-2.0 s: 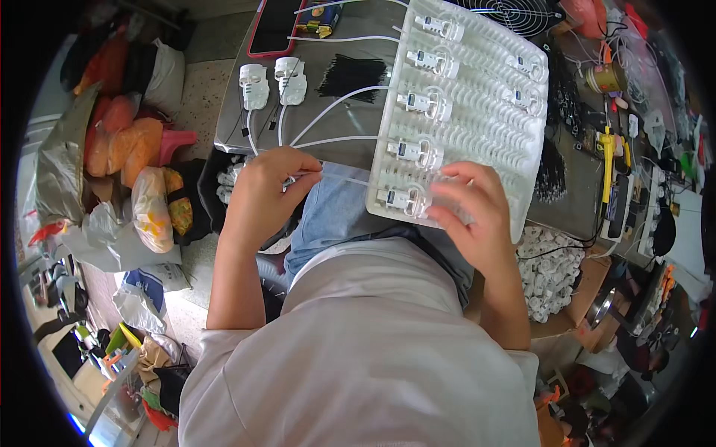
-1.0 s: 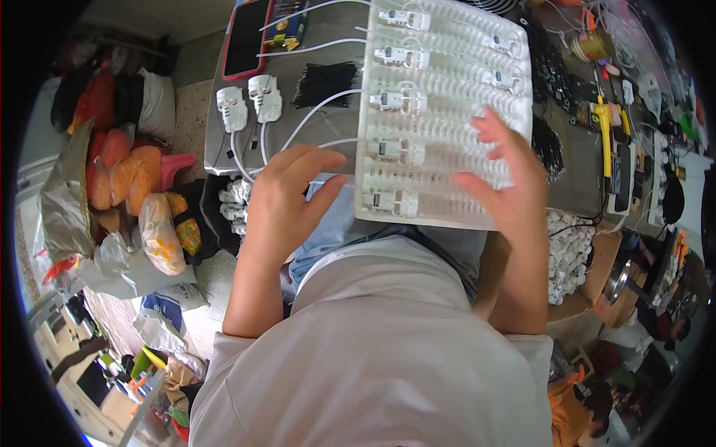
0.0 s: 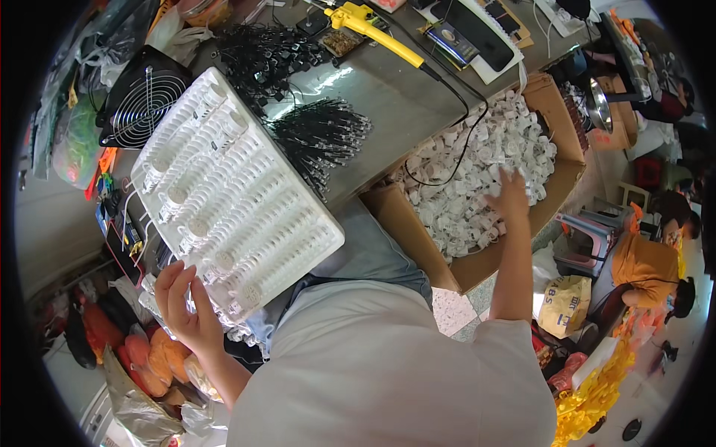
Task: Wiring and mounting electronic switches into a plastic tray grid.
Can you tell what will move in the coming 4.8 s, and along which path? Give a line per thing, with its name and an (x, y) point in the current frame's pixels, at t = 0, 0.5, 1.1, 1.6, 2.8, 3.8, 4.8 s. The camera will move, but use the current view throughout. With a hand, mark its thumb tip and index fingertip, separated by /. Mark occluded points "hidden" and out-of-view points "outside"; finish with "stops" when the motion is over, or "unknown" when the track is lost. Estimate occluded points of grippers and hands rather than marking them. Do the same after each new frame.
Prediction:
white switch module with cable: hidden hidden hidden (582, 201) (163, 267) (225, 266) (247, 175)
white switch module with cable: hidden hidden hidden hidden (301, 250) hidden (286, 229)
left hand: (195, 282)/(191, 269) (201, 281)/(199, 269) (206, 296)/(202, 289) (208, 288)/(207, 280) (139, 252)/(137, 224) (163, 208)/(243, 191) (173, 219)/(173, 213)
right hand: (486, 199)/(501, 166) (494, 202)/(522, 162) (510, 184)/(528, 166) (614, 210)/(596, 169) (296, 291)/(259, 252) (269, 260)/(220, 238) (282, 167)/(255, 152)

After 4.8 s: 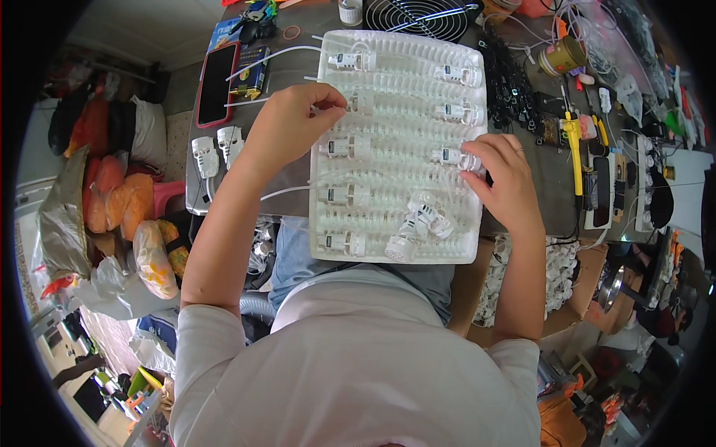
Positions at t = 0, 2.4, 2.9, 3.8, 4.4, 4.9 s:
white switch module with cable: (432, 217) (452, 199) stops
white switch module with cable: (407, 237) (360, 223) (436, 236) (493, 266) (568, 348) (478, 337)
left hand: (338, 112)/(336, 106) (339, 255)/(353, 178) (438, 263)/(438, 200) (415, 222)/(400, 204) (399, 186)/(400, 178) (384, 230)/(385, 189)
right hand: (469, 174)/(470, 148) (464, 218)/(470, 193) (427, 257)/(461, 223) (487, 288)/(509, 256) (558, 367)/(581, 337) (474, 351)/(494, 331)

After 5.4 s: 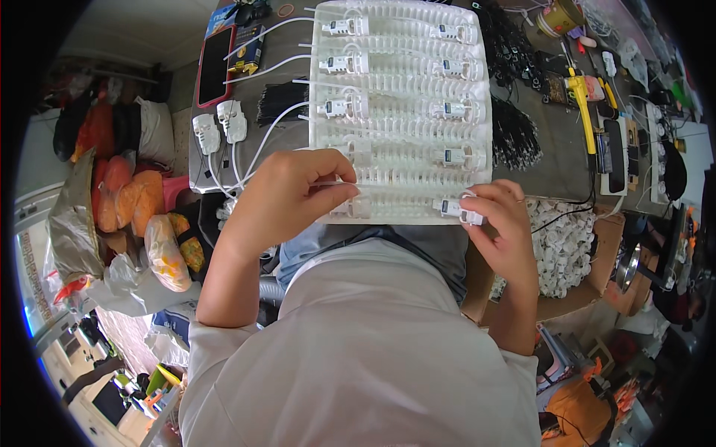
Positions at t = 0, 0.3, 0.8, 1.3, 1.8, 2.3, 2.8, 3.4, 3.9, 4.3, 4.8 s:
yellow soldering gun: (577, 87) (577, 87) (577, 87) (577, 87) (577, 87) (577, 87) (577, 87) (577, 87) (584, 91) (615, 125) (602, 136)
left hand: (350, 197)/(346, 182) (343, 190)/(338, 181) (329, 191)/(323, 181) (314, 185)/(309, 173) (347, 188)/(332, 190) (515, 225)/(532, 162) (545, 318)/(599, 261) (261, 173)/(272, 159) (171, 227)/(203, 158) unknown
right hand: (472, 223)/(470, 202) (471, 221)/(472, 197) (470, 223)/(473, 195) (475, 172)/(473, 148) (502, 168)/(503, 136) (483, 296)/(527, 219) (628, 269)/(597, 170) (590, 157)/(573, 137) (605, 134)/(597, 113) (620, 178)/(606, 150) (614, 181)/(599, 154)

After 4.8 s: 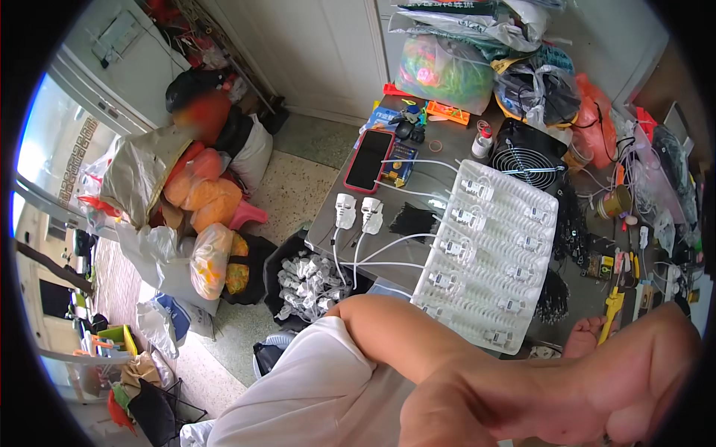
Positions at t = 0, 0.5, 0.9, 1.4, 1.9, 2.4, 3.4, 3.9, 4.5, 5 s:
yellow soldering gun: (614, 304) (613, 306) (611, 306) (609, 306) (603, 311) (605, 310) hidden hidden (605, 316) (604, 316)
dark blue carded pack: (398, 165) (398, 165) (398, 165) (398, 165) (398, 165) (398, 165) (398, 165) (398, 165) (398, 165) (417, 155)
right hand: (616, 337)/(611, 317) (609, 344)/(612, 321) (607, 345)/(610, 322) (610, 343)/(610, 323) (603, 347)/(605, 327) (605, 345)/(606, 326) (606, 336)/(586, 314) (615, 327)/(607, 306) (606, 348)/(607, 328) (605, 349)/(605, 333)

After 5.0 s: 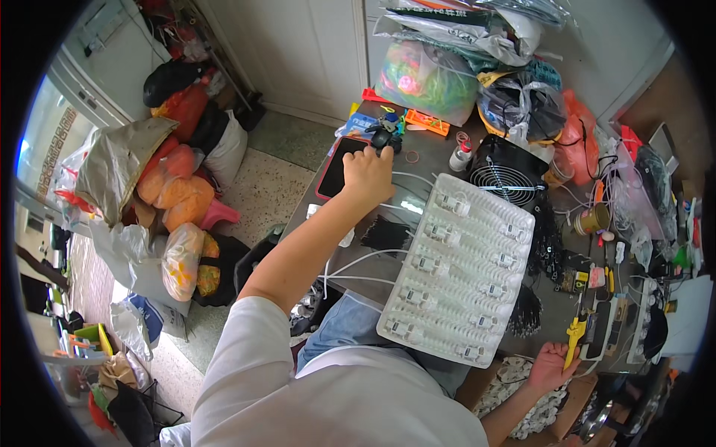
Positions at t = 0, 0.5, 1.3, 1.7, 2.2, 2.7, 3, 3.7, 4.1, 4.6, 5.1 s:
yellow soldering gun: (576, 331) (579, 332) (574, 303) (565, 303) (567, 308) (568, 309) (573, 308) (592, 305) (599, 302) (538, 260) (528, 260)
dark blue carded pack: (391, 167) (411, 158) (401, 157) stops
short black wire: hidden hidden hidden hidden hidden hidden (548, 308) (552, 307) (568, 298) (506, 283) (496, 282)
short black wire: hidden hidden hidden hidden hidden hidden hidden (391, 216) (393, 212) (495, 278) (492, 276)
left hand: (384, 188)/(382, 155) (399, 161)/(415, 143) (513, 438)/(506, 435) outside/(497, 438) (379, 242)/(383, 235) (372, 239)/(374, 235) (372, 239)/(374, 235) (373, 224)/(380, 217) (383, 223)/(386, 219) (481, 293)/(488, 285) (481, 292)/(484, 287)
right hand: (578, 360)/(577, 346) (582, 364)/(580, 353) (551, 319)/(555, 318) (541, 323)/(548, 318) (545, 327)/(550, 322) (543, 330)/(548, 323) (546, 325)/(552, 321) (558, 316)/(567, 312) (559, 313)/(571, 313) (492, 296)/(519, 287) (482, 299)/(507, 287)

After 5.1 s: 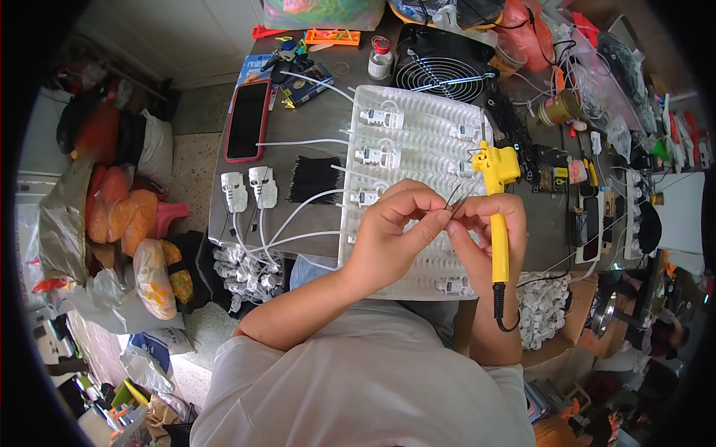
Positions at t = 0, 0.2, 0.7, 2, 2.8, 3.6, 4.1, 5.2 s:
yellow soldering gun: (494, 168) (493, 168) (518, 165) (523, 180) (584, 152) (515, 135) (513, 131) (524, 128)
short black wire: (460, 203) (456, 198) (460, 230) (468, 225) hidden hidden hidden hidden
short black wire: (452, 197) (451, 197) (455, 227) (465, 223) hidden hidden hidden hidden
left hand: (443, 220)/(445, 213) (441, 221)/(440, 217) (442, 240)/(441, 237) (455, 228)/(456, 221) (445, 128)/(442, 129) stops
right hand: (446, 227)/(475, 208) (448, 230)/(477, 206) (467, 225)/(502, 203) (478, 234)/(505, 222) (608, 151)/(597, 124) (532, 151)/(531, 131) (528, 144)/(529, 125) (542, 143)/(539, 115)

